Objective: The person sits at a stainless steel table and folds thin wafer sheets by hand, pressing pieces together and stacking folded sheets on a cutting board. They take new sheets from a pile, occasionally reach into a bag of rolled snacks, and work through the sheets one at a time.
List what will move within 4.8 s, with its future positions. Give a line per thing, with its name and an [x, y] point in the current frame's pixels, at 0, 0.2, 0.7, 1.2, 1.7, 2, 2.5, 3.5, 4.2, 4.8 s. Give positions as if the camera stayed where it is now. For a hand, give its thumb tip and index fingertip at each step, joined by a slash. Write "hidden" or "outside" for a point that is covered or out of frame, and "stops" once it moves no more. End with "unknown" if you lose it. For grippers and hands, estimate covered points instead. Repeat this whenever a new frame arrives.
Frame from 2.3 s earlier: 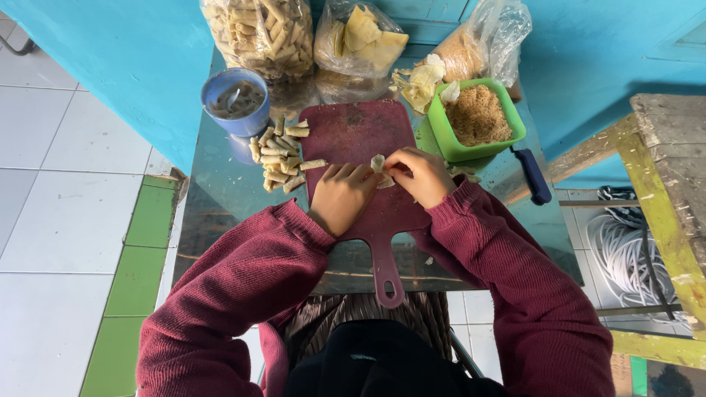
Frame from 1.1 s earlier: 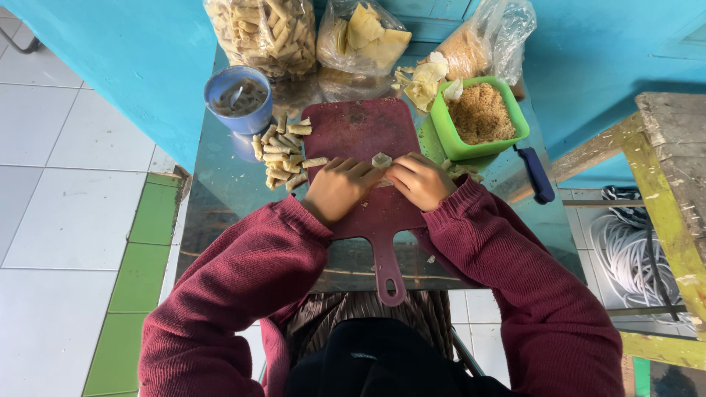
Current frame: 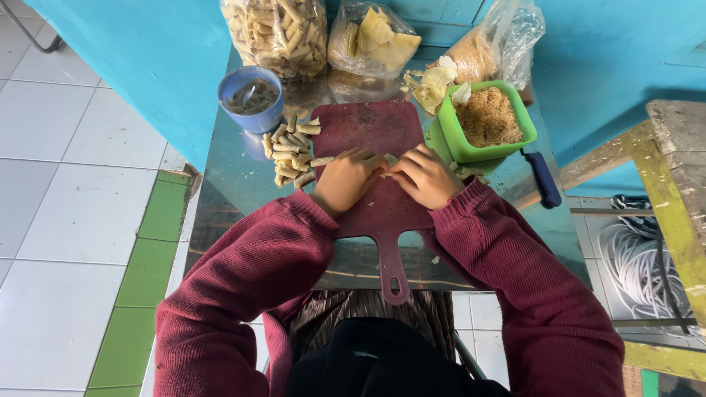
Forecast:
small rolled wafer: [387, 165] [386, 164] [388, 163] [387, 159] hidden hidden hidden [413, 150] [418, 144] [423, 139]
small bunch of rolled wafers: [469, 173] [469, 173] [469, 173] [469, 173] [469, 173] [469, 173] [469, 173] [469, 173] [449, 186] [454, 173]
left hand: [382, 174]/[383, 167] [380, 176]/[381, 166] [380, 166]/[379, 161] [381, 166]/[376, 162] [383, 167]/[379, 160] [383, 171]/[378, 164] [377, 170]/[378, 161] [277, 125]/[289, 107] [335, 149]/[320, 124] [341, 167]/[324, 134]
right hand: [395, 177]/[395, 171] [397, 176]/[393, 169] [396, 168]/[395, 164] [396, 174]/[389, 166] [392, 171]/[393, 162] [393, 173]/[393, 165] [395, 165]/[396, 159] [419, 154]/[418, 146] [438, 196]/[449, 166] [437, 188]/[433, 165]

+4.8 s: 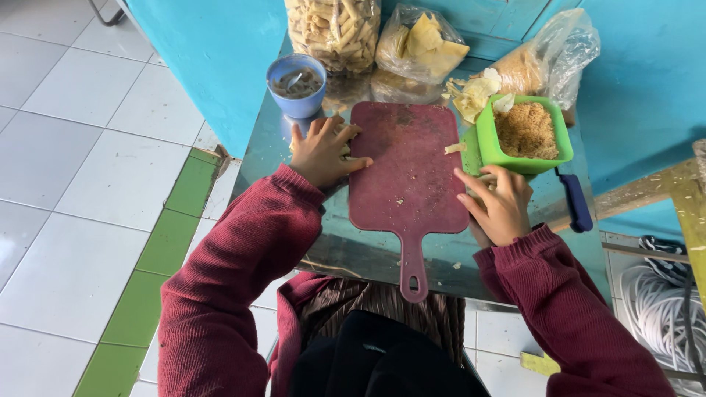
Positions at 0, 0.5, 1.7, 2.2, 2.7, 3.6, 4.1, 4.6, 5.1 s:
large bunch of rolled wafers: [331, 143] [329, 147] [336, 151] [344, 150] [347, 154] [323, 167] [318, 165] [329, 118] [330, 55]
left hand: [370, 165]/[357, 131] [366, 164]/[354, 139] [360, 167]/[347, 135] [363, 171]/[345, 135] [359, 168]/[346, 141] [303, 142]/[309, 132] [319, 175]/[307, 142] [319, 132]/[316, 112] unknown
right hand: [462, 199]/[461, 176] [476, 198]/[481, 181] [445, 159]/[457, 154] unknown

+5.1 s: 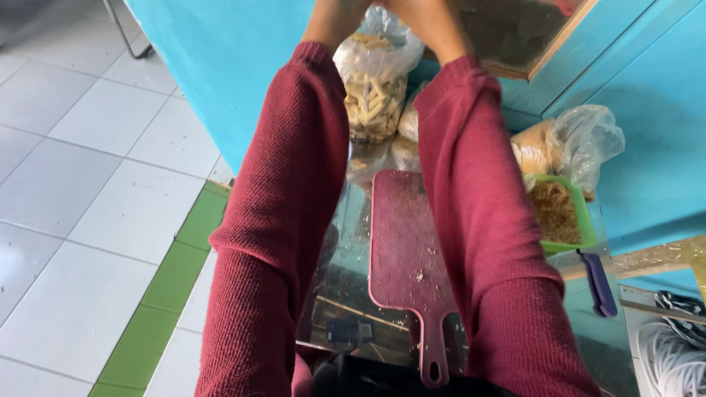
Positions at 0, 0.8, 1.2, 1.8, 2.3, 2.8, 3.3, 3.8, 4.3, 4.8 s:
large bunch of rolled wafers: [360, 128] [370, 29] [359, 37] [366, 41] stops
large clear bag of rolled snacks: [373, 83] [372, 86] [363, 82] [364, 81] [363, 83] [359, 91] stops
stack of thin wafer sheets: hidden hidden hidden hidden hidden hidden hidden hidden [459, 101] [440, 201]

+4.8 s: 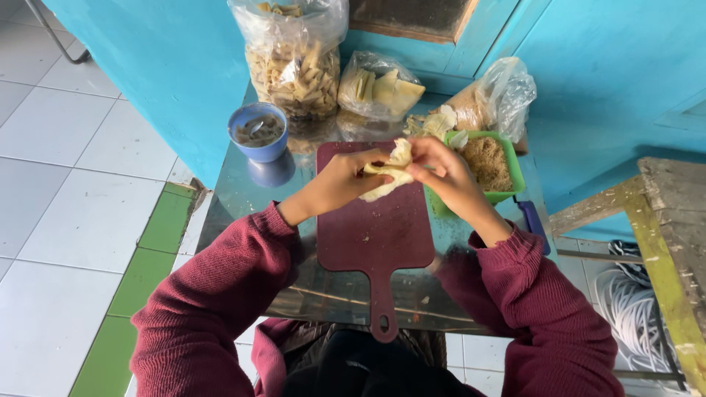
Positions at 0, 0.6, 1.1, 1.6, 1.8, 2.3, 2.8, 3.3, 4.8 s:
stack of thin wafer sheets: [388, 171] [360, 189] [381, 195] [377, 191] [377, 193] [376, 199] [371, 200] [365, 192] [360, 187]
left hand: [387, 180]/[392, 161] [362, 185]/[373, 180] [364, 181]/[388, 189] [371, 188]/[383, 170] [373, 191]/[384, 171] [371, 199]/[381, 176] [363, 201]/[380, 176] [352, 182]/[369, 170] [361, 184]/[366, 165]
right hand: [413, 167]/[408, 149] [414, 169]/[418, 160] [408, 189]/[409, 197] [399, 187]/[399, 181] [398, 182]/[405, 171] [396, 185]/[401, 179] [391, 187]/[395, 183] [383, 196]/[390, 188] [380, 225]/[386, 219]

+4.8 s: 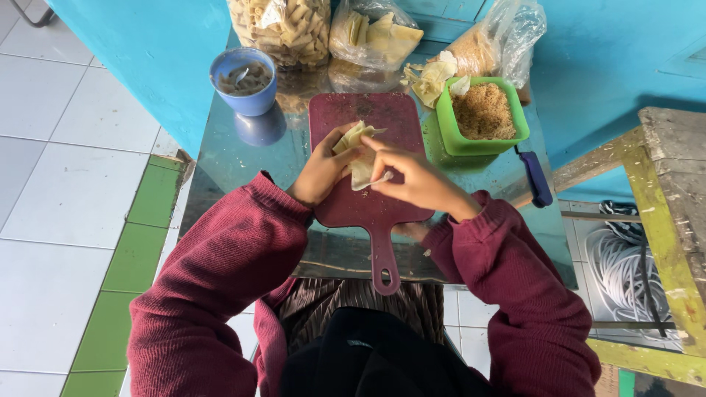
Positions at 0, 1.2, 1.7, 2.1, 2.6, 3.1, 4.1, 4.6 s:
stack of thin wafer sheets: [355, 147] [339, 128] [342, 134] [342, 136] [349, 140] [351, 143] [342, 139] [344, 143]
single thin wafer sheet: [367, 174] [388, 116] [394, 112] [393, 113] [399, 111] [407, 107] stops
left hand: [356, 145]/[360, 124] [335, 122]/[328, 102] [341, 127]/[334, 108] [341, 130]/[335, 111] [345, 134]/[347, 115] [347, 130]/[353, 119] [338, 124]/[342, 118] [341, 129]/[344, 122]
right hand: [378, 185]/[384, 179] [404, 108]/[409, 105] [410, 105]/[415, 95] [411, 108]/[406, 98] [373, 125]/[375, 115] [372, 134]/[378, 127] [404, 105]/[405, 103] [407, 105]/[406, 102]

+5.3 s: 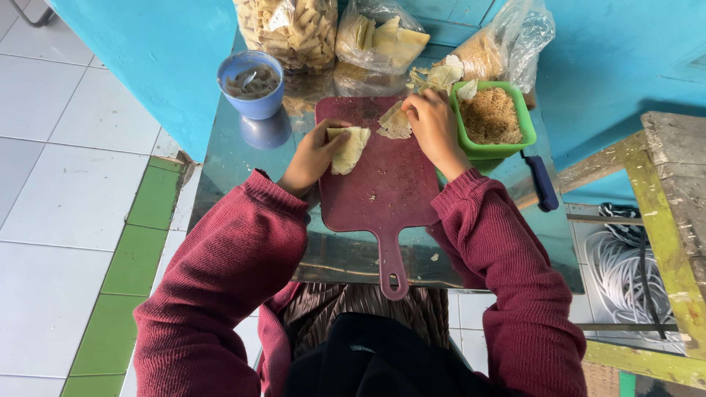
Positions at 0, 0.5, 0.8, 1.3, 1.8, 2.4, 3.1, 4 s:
single thin wafer sheet: hidden hidden hidden hidden hidden hidden [371, 129] [405, 120]
left hand: [346, 134]/[350, 128] [341, 132]/[356, 121] [342, 132]/[357, 120] [349, 137]/[363, 119] [347, 135]/[361, 116] [345, 133]/[360, 112] [346, 134]/[358, 114] [332, 133]/[339, 113]
right hand: [411, 112]/[408, 109] [370, 133]/[371, 120] [367, 133]/[370, 129] [367, 132]/[374, 120] [370, 130]/[378, 125] [372, 127]/[376, 123] [364, 137]/[367, 124] [423, 107]/[426, 102]

